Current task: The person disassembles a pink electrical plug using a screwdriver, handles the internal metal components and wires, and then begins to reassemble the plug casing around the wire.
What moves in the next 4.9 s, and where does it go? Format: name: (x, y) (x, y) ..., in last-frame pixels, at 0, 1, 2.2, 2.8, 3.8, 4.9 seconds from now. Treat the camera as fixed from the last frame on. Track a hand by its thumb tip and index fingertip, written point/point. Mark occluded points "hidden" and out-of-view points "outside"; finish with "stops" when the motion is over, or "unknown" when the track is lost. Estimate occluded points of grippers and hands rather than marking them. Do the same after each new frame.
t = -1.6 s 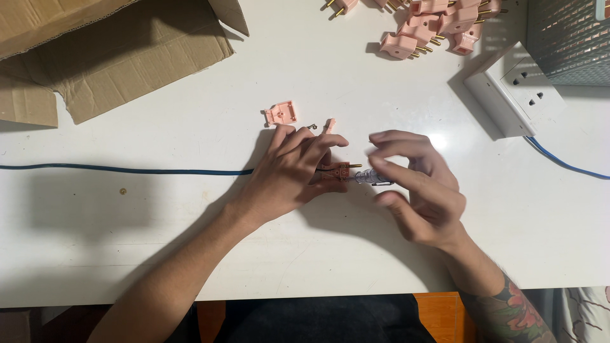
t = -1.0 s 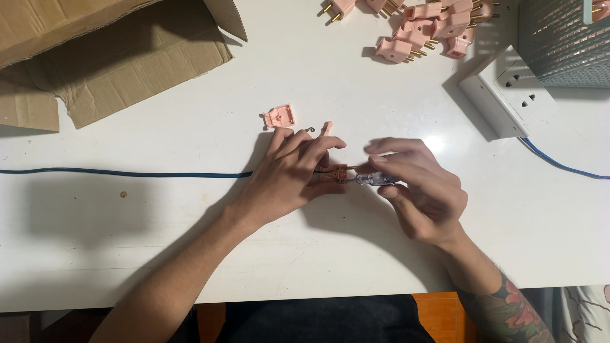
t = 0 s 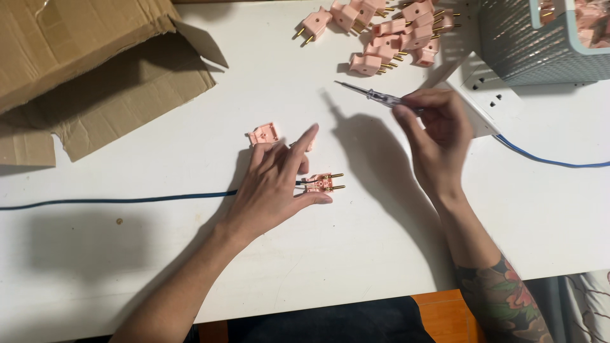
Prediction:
clear-handled tester screwdriver: (378, 97) (357, 110) stops
left hand: (328, 199)/(313, 129) (320, 180)/(329, 147) (315, 172)/(323, 142) (318, 177)/(322, 144) (324, 179)/(330, 172) (315, 171)/(322, 171)
right hand: (396, 106)/(410, 102) (329, 200)/(334, 179) (351, 177)/(352, 157) (329, 186)/(336, 176) (333, 182)/(335, 172) (336, 183)/(338, 173)

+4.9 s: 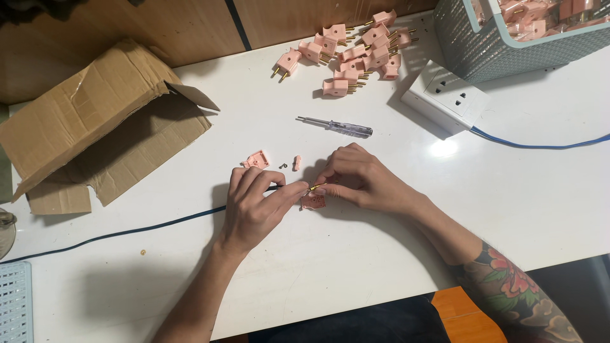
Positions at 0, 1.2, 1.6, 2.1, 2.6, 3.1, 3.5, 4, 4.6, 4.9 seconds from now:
blue cable with stripped ends: (157, 226) (151, 226) (127, 236) (131, 215) (152, 198) stops
brass plug pin: (317, 186) (316, 181) (331, 175) (331, 175) (315, 174) (300, 174) (299, 177) (310, 175) (314, 182) (312, 181)
left hand: (299, 185)/(303, 184) (297, 183)/(304, 177) (259, 167)/(280, 155) (243, 122)/(253, 105) (309, 181)/(314, 174) (296, 176)/(299, 172) (295, 176)/(300, 171) (299, 179)/(305, 173) (304, 186)/(313, 179) (311, 191)/(315, 172)
right hand: (317, 193)/(319, 184) (313, 189)/(315, 177) (328, 159)/(332, 157) (331, 156)/(331, 150) (317, 179)/(315, 178) (337, 169)/(333, 163) (337, 174)/(331, 169) (336, 176)/(328, 172) (330, 184)/(323, 180) (329, 192)/(323, 185)

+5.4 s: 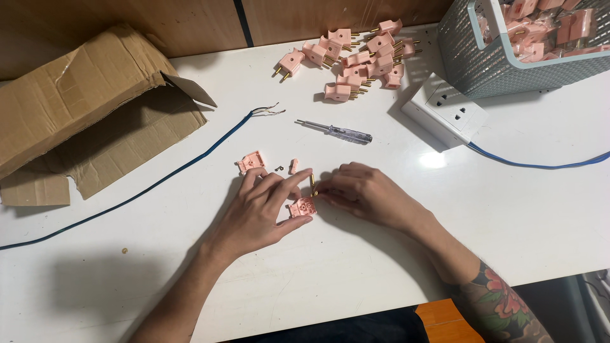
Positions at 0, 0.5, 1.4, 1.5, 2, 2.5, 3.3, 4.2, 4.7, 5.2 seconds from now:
left hand: (304, 214)/(309, 169) (308, 215)/(306, 166) (307, 215)/(309, 175) (307, 215)/(309, 175) (303, 203)/(302, 179) (300, 187)/(300, 179) (310, 176)/(301, 176) (317, 189)/(315, 181) (299, 189)/(302, 179) (303, 194)/(306, 182)
right hand: (322, 198)/(317, 190) (318, 201)/(313, 195) (322, 202)/(318, 203) (322, 202)/(319, 202) (342, 179)/(335, 175) (340, 183)/(337, 179) (319, 180)/(317, 170) (340, 173)/(337, 169) (318, 192)/(310, 186) (320, 194)/(313, 189)

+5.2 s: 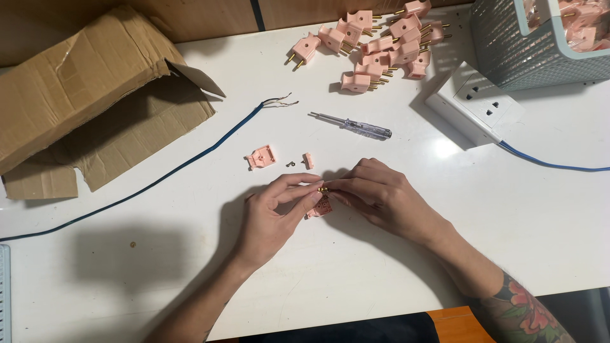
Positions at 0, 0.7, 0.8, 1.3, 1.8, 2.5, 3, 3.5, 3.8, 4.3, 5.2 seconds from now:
pink plug base half: (319, 208) (316, 205) (315, 205) (319, 201) (321, 201) (320, 201) (321, 201) (322, 200) (319, 200) (319, 197) (315, 194)
brass plug pin: (323, 190) (325, 205) hidden hidden hidden (329, 204) stops
left hand: (318, 195)/(321, 181) (317, 213)/(325, 188) (316, 213)/(321, 191) (314, 211)/(315, 206) (314, 211)/(315, 206) (312, 209)/(311, 210) (308, 204)/(308, 212) (310, 205)/(308, 213) (309, 206)/(308, 213) (319, 205)/(313, 203) (320, 205)/(321, 200)
right hand: (335, 194)/(329, 189) (331, 206)/(325, 205) (335, 206)/(327, 206) (338, 209)/(334, 208) (340, 207)/(340, 207) (340, 208)/(340, 207) (342, 210)/(336, 210) (342, 209)/(339, 207) (337, 205)/(338, 204) (339, 204)/(343, 201) (337, 199)/(346, 198)

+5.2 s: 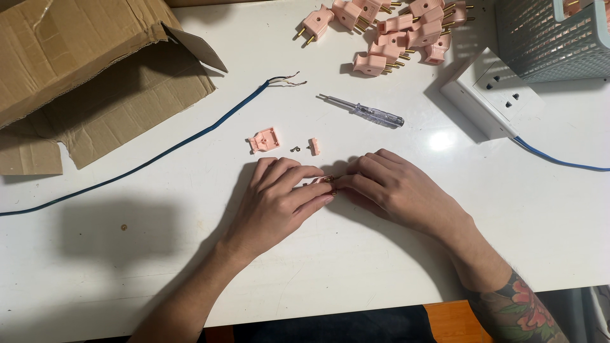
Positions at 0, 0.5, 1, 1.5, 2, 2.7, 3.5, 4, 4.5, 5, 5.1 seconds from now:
left hand: (326, 195)/(328, 190) (326, 187)/(327, 188) (328, 188)/(324, 186) (326, 191)/(326, 189) (327, 193)/(328, 187) (348, 235)/(330, 222) (341, 232)/(315, 259) (313, 231)/(309, 255) (310, 230)/(312, 253) (309, 228)/(302, 256) (311, 228)/(303, 256)
right hand: (345, 189)/(355, 188) (345, 194)/(341, 194) (344, 188)/(337, 185) (344, 191)/(335, 188) (347, 189)/(341, 188) (345, 230)/(349, 201) (342, 238)/(362, 230) (334, 234)/(357, 223) stops

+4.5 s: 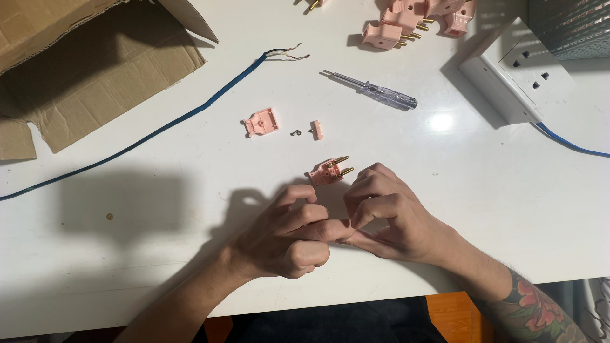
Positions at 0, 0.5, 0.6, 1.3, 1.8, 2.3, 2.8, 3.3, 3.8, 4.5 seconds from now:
left hand: (311, 225)/(314, 252) (310, 223)/(302, 254) (312, 224)/(303, 253) (307, 225)/(319, 255) (330, 225)/(322, 255) (336, 229)/(323, 259) (313, 237)/(316, 265) (312, 239)/(313, 267) (316, 244)/(315, 273) (304, 239)/(304, 266)
right hand: (339, 231)/(361, 220) (342, 230)/(364, 219) (342, 228)/(365, 217) (332, 230)/(354, 221) (337, 224)/(361, 218) (333, 232)/(358, 223) (334, 244)/(365, 226) (342, 246)/(370, 226) (341, 255)/(366, 228) (338, 250)/(370, 225)

